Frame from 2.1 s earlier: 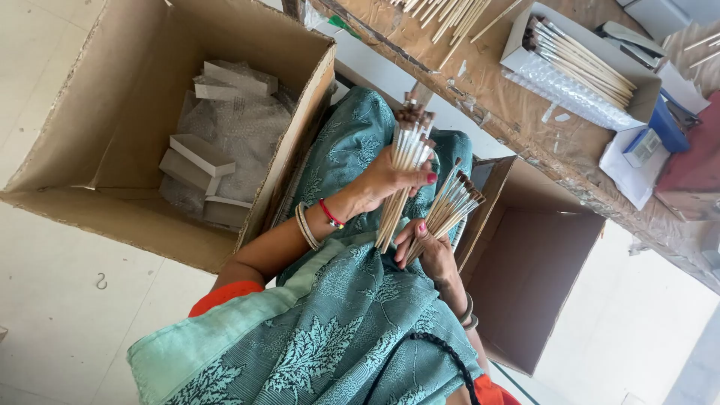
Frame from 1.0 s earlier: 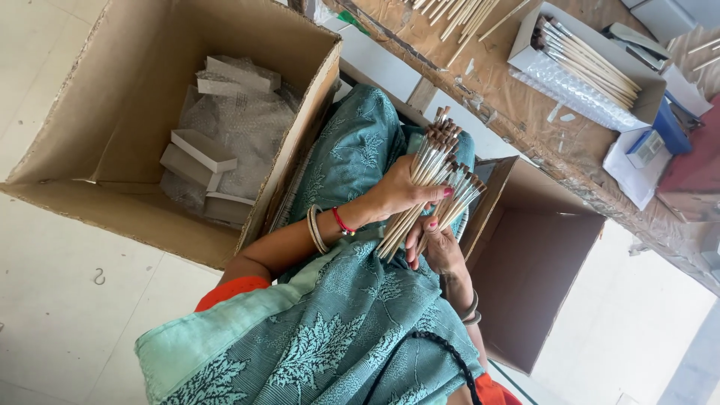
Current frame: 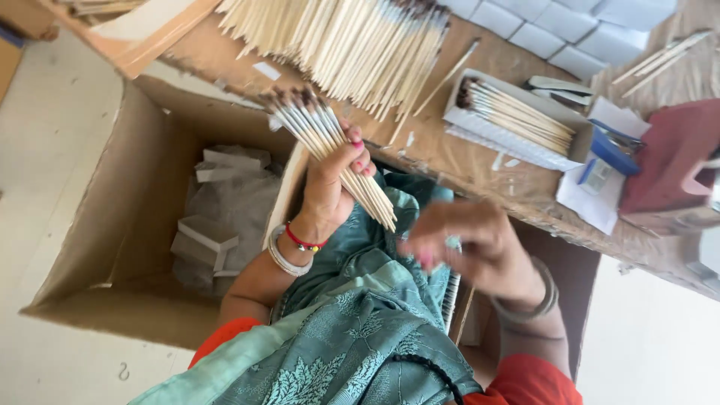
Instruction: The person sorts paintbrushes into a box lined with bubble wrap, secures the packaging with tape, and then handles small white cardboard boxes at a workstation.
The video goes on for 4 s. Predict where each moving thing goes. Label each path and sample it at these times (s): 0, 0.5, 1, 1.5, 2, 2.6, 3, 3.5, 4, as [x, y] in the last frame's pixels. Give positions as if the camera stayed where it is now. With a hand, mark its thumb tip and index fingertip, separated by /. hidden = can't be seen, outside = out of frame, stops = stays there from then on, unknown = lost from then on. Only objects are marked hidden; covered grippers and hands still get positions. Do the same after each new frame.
large bundle of wooden paintbrushes: [333, 155] [489, 152] [641, 232] [610, 234] [623, 252] [623, 95] [678, 75] [584, 116] [565, 128]
white paper sheet: [591, 194] [591, 194] [573, 217] [630, 176] [498, 126] [523, 152] [509, 146] hidden hidden
left hand: [357, 149]/[344, 130] [434, 162]/[436, 158] [509, 233]/[517, 225] [548, 214]/[556, 212] [535, 227]/[556, 225] [521, 140]/[529, 105] [540, 127]/[538, 101] [499, 134]/[503, 115] [477, 108]/[495, 87]
right hand: [425, 239]/[409, 251] [615, 219]/[617, 215] [591, 203]/[592, 203] [708, 165]/[696, 163] [565, 117]/[560, 128] [558, 136]/[562, 147] [558, 146]/[568, 151] [532, 145]/[560, 106] [579, 154]/[600, 115]

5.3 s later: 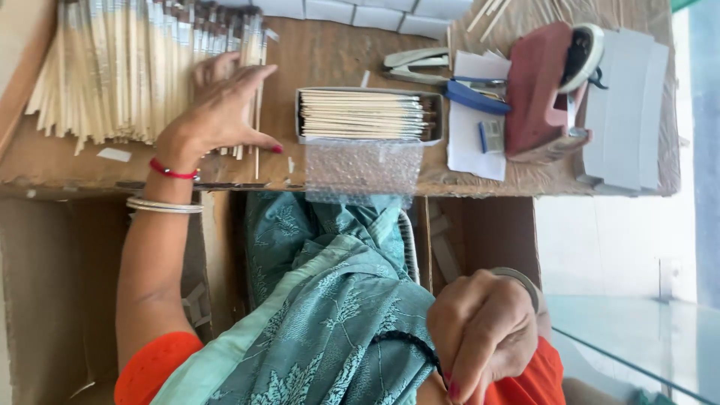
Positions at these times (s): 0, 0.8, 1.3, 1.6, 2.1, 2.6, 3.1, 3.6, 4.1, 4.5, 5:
open white cardboard box tray: [369, 117] [369, 117] [369, 117] [369, 117] [369, 117] [369, 117] [369, 117] [369, 117] [369, 117] [396, 99] [434, 101]
bubble wrap liner: [362, 171] [362, 171] [362, 171] [362, 171] [362, 171] [362, 171] [336, 161] [343, 100] [345, 103] [384, 99] [417, 98]
white paper sheet: [472, 141] [464, 133] [454, 141] [404, 85] [379, 105] [362, 100] [356, 102] hidden hidden hidden hidden
left hand: [278, 160]/[272, 67] [437, 165]/[444, 160] [508, 135]/[498, 62] [413, 114]/[415, 50] [367, 85]/[354, 59] [386, 133]/[372, 89] [310, 153]/[334, 84] [334, 82]/[322, 69] [312, 78]/[320, 90] [348, 75]/[356, 68] [346, 126]/[350, 71]
right hand: [472, 366]/[452, 364] [473, 123]/[480, 117] [508, 103]/[507, 111] [457, 56]/[473, 72] [423, 92]/[430, 99] [361, 150]/[371, 92] [416, 156]/[395, 94] [411, 90]/[416, 72] [410, 87]/[401, 86] [394, 105]/[390, 94] [369, 240]/[368, 214]

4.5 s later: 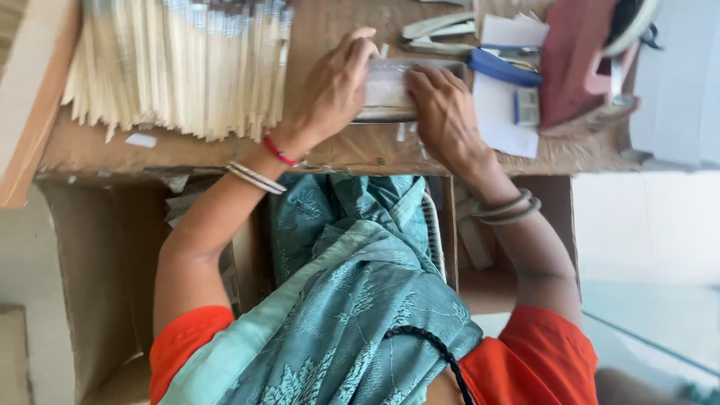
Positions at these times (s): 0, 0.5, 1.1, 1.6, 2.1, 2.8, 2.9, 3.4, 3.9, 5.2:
open white cardboard box tray: [399, 92] [439, 83] [306, 36] [413, 50] [508, 79] [401, 100] [345, 105] [263, 85] hidden hidden
bubble wrap liner: [394, 88] [424, 81] [284, 42] [408, 43] [488, 74] hidden hidden hidden hidden hidden
white cardboard box lid: hidden [515, 201] [466, 175] [509, 207] [570, 252] [365, 105] [357, 110] [360, 95] [370, 95] [403, 56]
left hand: [361, 61]/[370, 52] [360, 116]/[363, 57] [273, 75]/[253, 67] [374, 74]/[389, 16] [407, 104]/[411, 48] [369, 136]/[366, 96] [354, 140]/[345, 98] [343, 130]/[285, 85] [270, 139]/[275, 135] [365, 87]/[368, 76]
right hand: [411, 89]/[408, 78] [387, 235]/[386, 208] [451, 186]/[452, 175] [441, 179]/[440, 180] [601, 280]/[607, 267] [428, 108]/[422, 78] [402, 154]/[408, 90] [395, 133]/[390, 72] [335, 141]/[309, 84] [514, 63]/[522, 51]

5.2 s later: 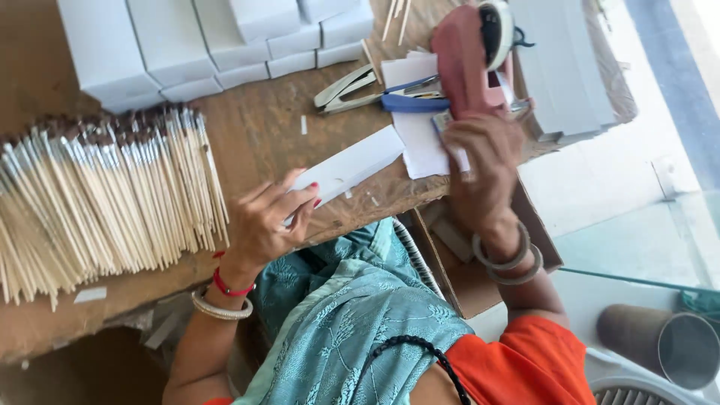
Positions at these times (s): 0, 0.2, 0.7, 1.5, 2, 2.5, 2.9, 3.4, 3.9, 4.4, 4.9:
white cardboard box lid: [341, 171] [353, 171] [355, 165] [338, 173] [297, 188] [295, 168] [305, 172] [297, 182] [317, 202] [310, 152] [342, 166]
left hand: [315, 200]/[316, 192] [323, 195]/[322, 189] [325, 195]/[323, 184] [302, 198]/[319, 180] [283, 228]/[250, 196] [315, 189]/[309, 178] [322, 193]/[316, 185] [316, 192]/[309, 179] [325, 230]/[307, 207] [319, 219]/[329, 198] [317, 204]/[321, 170]
right hand: [439, 147]/[442, 137] [540, 110]/[536, 104] [521, 114]/[516, 126] [370, 159]/[320, 196] [401, 165]/[395, 134] [521, 108]/[532, 95] [538, 85]/[529, 98] [536, 121]/[534, 122] [418, 179]/[343, 216] [419, 214]/[351, 194] [547, 93]/[542, 85]

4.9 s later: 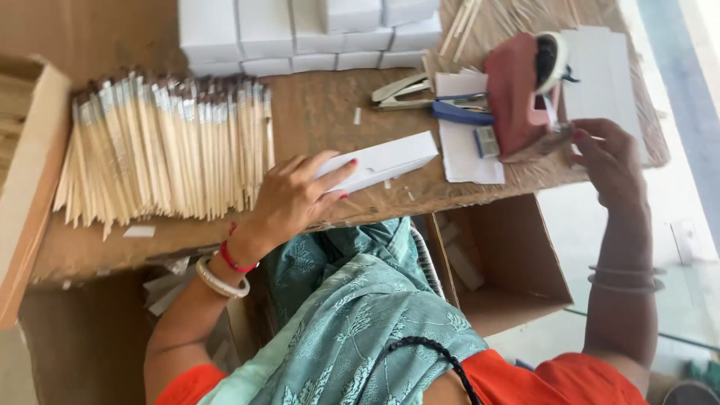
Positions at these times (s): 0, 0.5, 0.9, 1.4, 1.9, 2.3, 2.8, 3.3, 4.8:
white cardboard box lid: [375, 164] [375, 173] [375, 163] [372, 168] [342, 170] [337, 154] [337, 161] [319, 162] [354, 150]
left hand: [344, 196]/[355, 164] [337, 186]/[346, 177] [341, 181]/[341, 173] [331, 193]/[352, 178] [318, 209]/[321, 202] [341, 183]/[341, 172] [346, 184]/[336, 173] [317, 177]/[307, 161] [334, 178]/[352, 159]
right hand: [578, 133]/[574, 125] [551, 155]/[545, 162] [536, 163]/[522, 165] [399, 167]/[352, 193] [442, 166]/[435, 165] [418, 199]/[414, 191] [590, 120]/[573, 126] [554, 158]/[555, 158] [393, 192]/[403, 174]

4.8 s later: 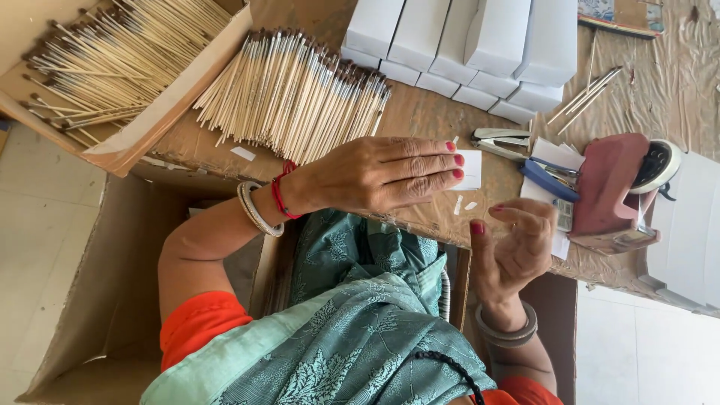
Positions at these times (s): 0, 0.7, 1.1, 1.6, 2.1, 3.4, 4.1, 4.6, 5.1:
white cardboard box lid: [459, 171] [446, 179] [411, 215] [439, 45] outside hidden hidden hidden hidden
open white cardboard box tray: hidden hidden hidden hidden hidden hidden [261, 241] [310, 206] hidden
left hand: [427, 187]/[457, 177] [428, 196]/[454, 186] [403, 273]/[429, 264] [437, 109]/[409, 9] outside [231, 207]/[231, 210] [263, 258]/[261, 249] [225, 224]/[225, 191] [232, 223]/[229, 216]
right hand: [476, 220]/[492, 209] [483, 186]/[513, 124] [444, 206]/[424, 177] [481, 93]/[478, 51] outside unknown

